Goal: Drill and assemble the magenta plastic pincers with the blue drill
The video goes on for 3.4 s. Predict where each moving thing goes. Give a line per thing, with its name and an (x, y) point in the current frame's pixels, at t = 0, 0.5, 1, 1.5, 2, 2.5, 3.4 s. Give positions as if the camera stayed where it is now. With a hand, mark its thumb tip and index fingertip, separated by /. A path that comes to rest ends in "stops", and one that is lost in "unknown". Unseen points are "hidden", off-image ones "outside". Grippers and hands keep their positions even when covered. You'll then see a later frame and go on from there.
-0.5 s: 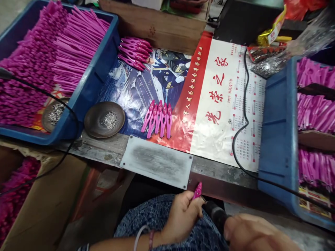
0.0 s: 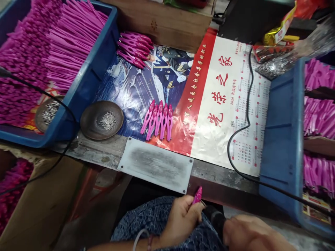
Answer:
blue and black electric drill: hidden (307, 223) (212, 154) (220, 170) stops
magenta plastic pincers: (196, 201) (196, 205) (188, 193) (190, 199) (182, 208) (177, 213) (150, 162)
left hand: (206, 201)/(200, 216) (207, 211)/(206, 212) (200, 191)/(197, 191) (193, 195)/(184, 214) (185, 202)/(174, 220) (184, 210)/(173, 223) (156, 159)/(159, 152)

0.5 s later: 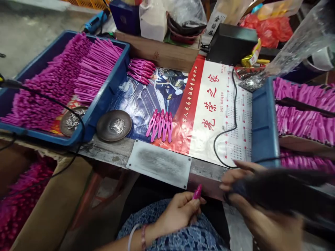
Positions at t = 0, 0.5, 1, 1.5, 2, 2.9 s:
blue and black electric drill: (272, 192) (206, 151) (213, 163) stops
magenta plastic pincers: (196, 198) (187, 181) (190, 189) (183, 197) (179, 202) (156, 154)
left hand: (205, 199)/(205, 206) (196, 177)/(195, 181) (191, 185)/(185, 202) (186, 192)/(176, 208) (184, 197)/(176, 211) (161, 151)/(162, 149)
right hand: (213, 180)/(219, 164) (195, 168)/(195, 161) (180, 201)/(189, 213) (174, 210)/(188, 219) (175, 221)/(186, 225) (184, 182)/(182, 188)

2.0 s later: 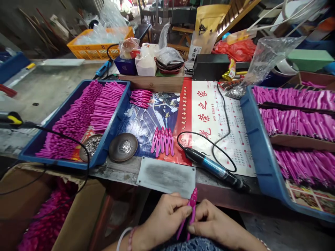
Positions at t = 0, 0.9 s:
magenta plastic pincers: (189, 213) (162, 167)
left hand: (193, 207)/(188, 222) (165, 163)/(167, 162)
right hand: (188, 232)/(201, 237) (190, 190)/(190, 198)

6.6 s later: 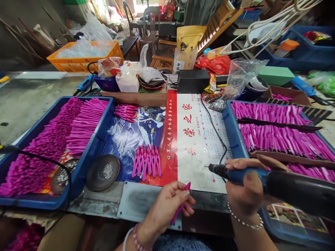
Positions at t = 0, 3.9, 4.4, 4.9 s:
magenta plastic pincers: (181, 202) (180, 215) outside outside
left hand: (191, 189)/(189, 192) (186, 212)/(181, 217) outside (206, 243)/(200, 244)

